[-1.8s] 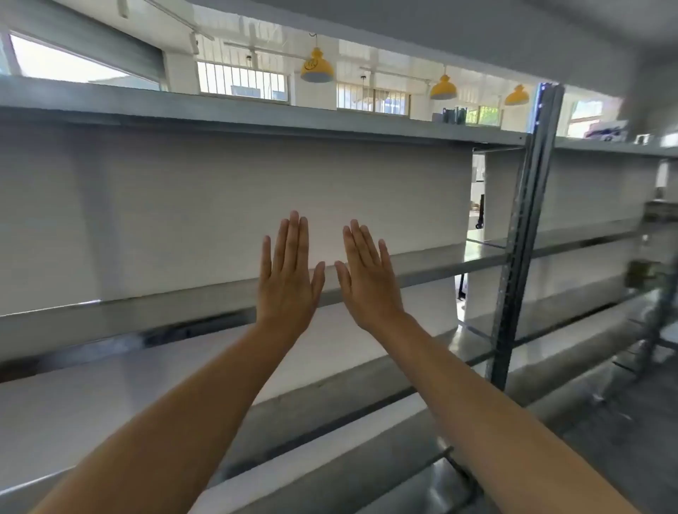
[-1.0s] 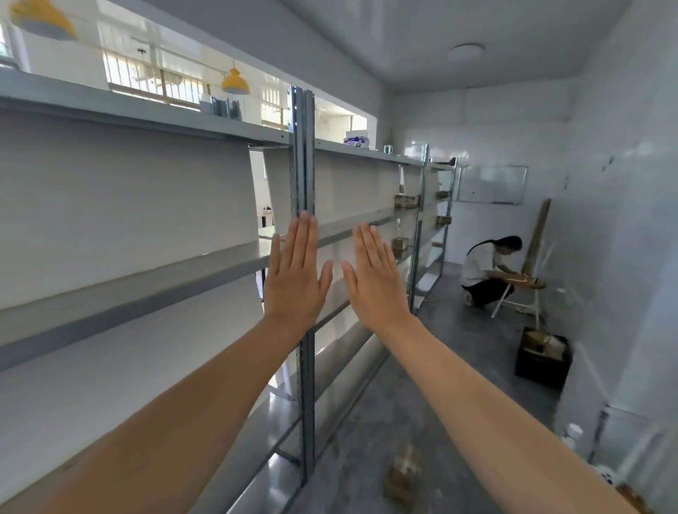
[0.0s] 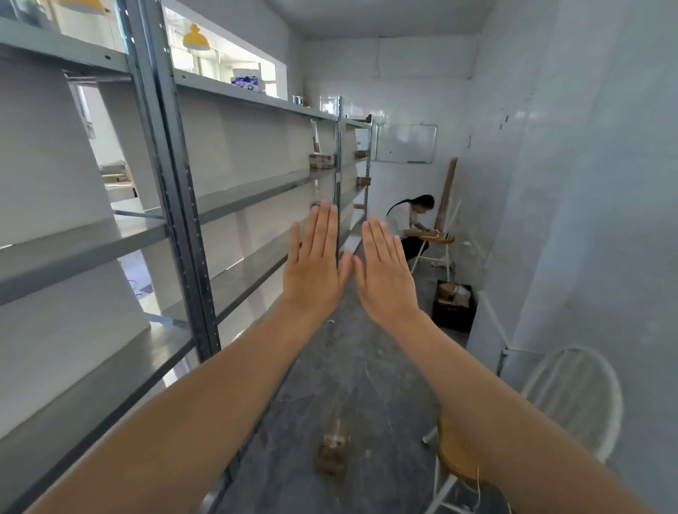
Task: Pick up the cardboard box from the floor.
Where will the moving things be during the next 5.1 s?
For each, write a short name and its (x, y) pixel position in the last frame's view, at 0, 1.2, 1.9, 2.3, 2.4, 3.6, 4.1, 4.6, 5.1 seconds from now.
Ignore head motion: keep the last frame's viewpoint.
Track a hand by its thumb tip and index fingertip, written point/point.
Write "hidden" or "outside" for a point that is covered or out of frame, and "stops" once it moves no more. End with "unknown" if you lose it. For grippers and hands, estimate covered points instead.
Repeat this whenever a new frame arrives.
taped cardboard box with red print and green sticky note: (335, 443) (335, 443) (335, 443) (335, 443) (335, 443) (335, 443) (336, 444) (336, 431) (338, 342)
left hand: (347, 249)/(327, 209) (327, 221)/(317, 197) (338, 225)/(330, 207) (328, 255)/(321, 241) (325, 264)/(319, 250) (322, 393)/(319, 396) (320, 425)/(325, 437) (324, 413)/(329, 418) (326, 332)/(331, 332)
right hand: (358, 254)/(370, 221) (340, 228)/(350, 209) (345, 228)/(352, 214) (332, 260)/(338, 250) (331, 269)/(338, 259) (353, 399)/(357, 395) (347, 425)/(345, 437) (347, 411)/(342, 424) (350, 326)/(347, 337)

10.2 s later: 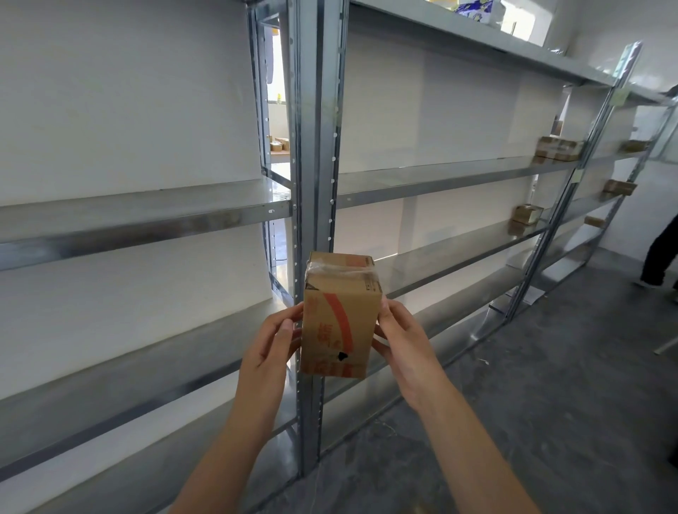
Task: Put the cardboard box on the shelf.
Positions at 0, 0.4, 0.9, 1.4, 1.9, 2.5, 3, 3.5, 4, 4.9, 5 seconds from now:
taped cardboard box with red print and green sticky note: (340, 314) (326, 300) (325, 311) (316, 310) (313, 324) (320, 325) (325, 317) (333, 315) (326, 330) (319, 319) (319, 315)
left hand: (286, 321)/(307, 308) (274, 309)/(290, 324) (280, 324)/(292, 319) (267, 322)/(279, 298) (261, 329)/(280, 311) (272, 329)/(299, 329) (278, 331)/(293, 316) (295, 349)/(299, 321) (298, 355)/(295, 345) (271, 341)/(280, 316) (272, 341)/(278, 312)
right hand: (375, 299)/(362, 305) (358, 300)/(353, 289) (362, 307)/(351, 299) (353, 312)/(339, 303) (349, 318)/(343, 309) (358, 320)/(352, 296) (354, 332)/(353, 300) (365, 327)/(358, 308) (359, 346)/(360, 316) (364, 323)/(347, 315) (367, 320)/(349, 312)

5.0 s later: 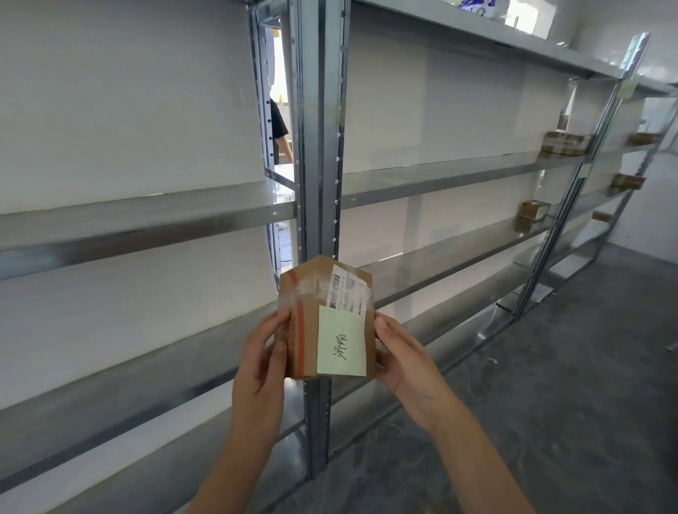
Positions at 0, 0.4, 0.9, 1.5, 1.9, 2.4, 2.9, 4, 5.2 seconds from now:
taped cardboard box with red print and green sticky note: (326, 318) (334, 311) (344, 316) (353, 337) (347, 331) (339, 323) (340, 307) outside hidden
left hand: (279, 345)/(285, 316) (320, 360)/(295, 306) (335, 373)/(300, 310) (336, 392)/(311, 335) (300, 356)/(285, 339) (288, 340)/(275, 320) (282, 332)/(283, 311) outside unknown
right hand: (375, 323)/(357, 315) (387, 315)/(372, 306) (389, 317)/(390, 286) (389, 341)/(397, 283) (382, 352)/(393, 299) (371, 355)/(386, 306) (390, 332)/(389, 295) (59, 484)/(7, 477) unknown

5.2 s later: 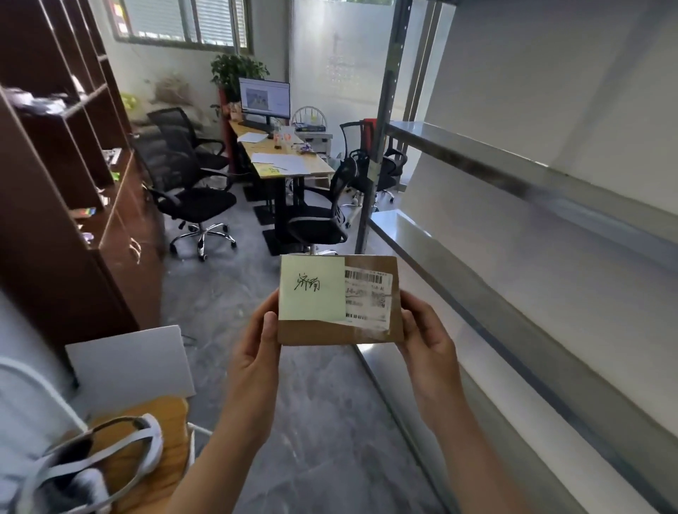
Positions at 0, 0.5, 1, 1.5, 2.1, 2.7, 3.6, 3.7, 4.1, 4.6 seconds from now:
taped cardboard box with red print and green sticky note: (340, 300) (334, 223) (344, 202) (304, 177) (297, 165) (329, 153) (346, 165) (347, 168) (357, 190) (363, 195)
left hand: (272, 314)/(282, 289) (291, 232)/(285, 222) (315, 206)/(307, 201) (270, 180)/(271, 178) (270, 163)/(274, 165) (306, 150)/(309, 152) (330, 158)/(337, 163) (331, 160)/(340, 166) (344, 182)/(352, 184) (352, 188)/(356, 190)
right hand: (404, 309)/(393, 289) (378, 226)/(367, 215) (380, 206)/(370, 197) (337, 181)/(330, 174) (323, 170)/(320, 167) (349, 157)/(347, 154) (356, 170)/(359, 170) (356, 175)/(359, 173) (363, 199)/(367, 196) (370, 206)/(374, 203)

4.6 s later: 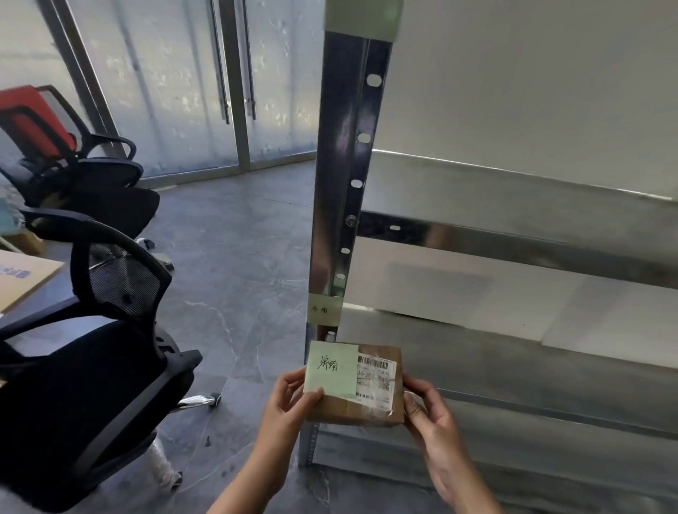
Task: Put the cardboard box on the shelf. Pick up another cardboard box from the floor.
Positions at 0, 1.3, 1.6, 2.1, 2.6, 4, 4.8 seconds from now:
taped cardboard box with red print and green sticky note: (354, 383) (435, 338) (427, 336) (423, 340) (423, 340) (453, 366) hidden
left hand: (323, 394)/(315, 376) (396, 340)/(386, 330) (390, 336)/(381, 327) (388, 340)/(382, 331) (389, 338)/(383, 329) outside unknown
right hand: (401, 401)/(396, 384) (454, 350)/(455, 342) (447, 347)/(450, 341) (441, 350)/(444, 343) (440, 346)/(442, 341) outside unknown

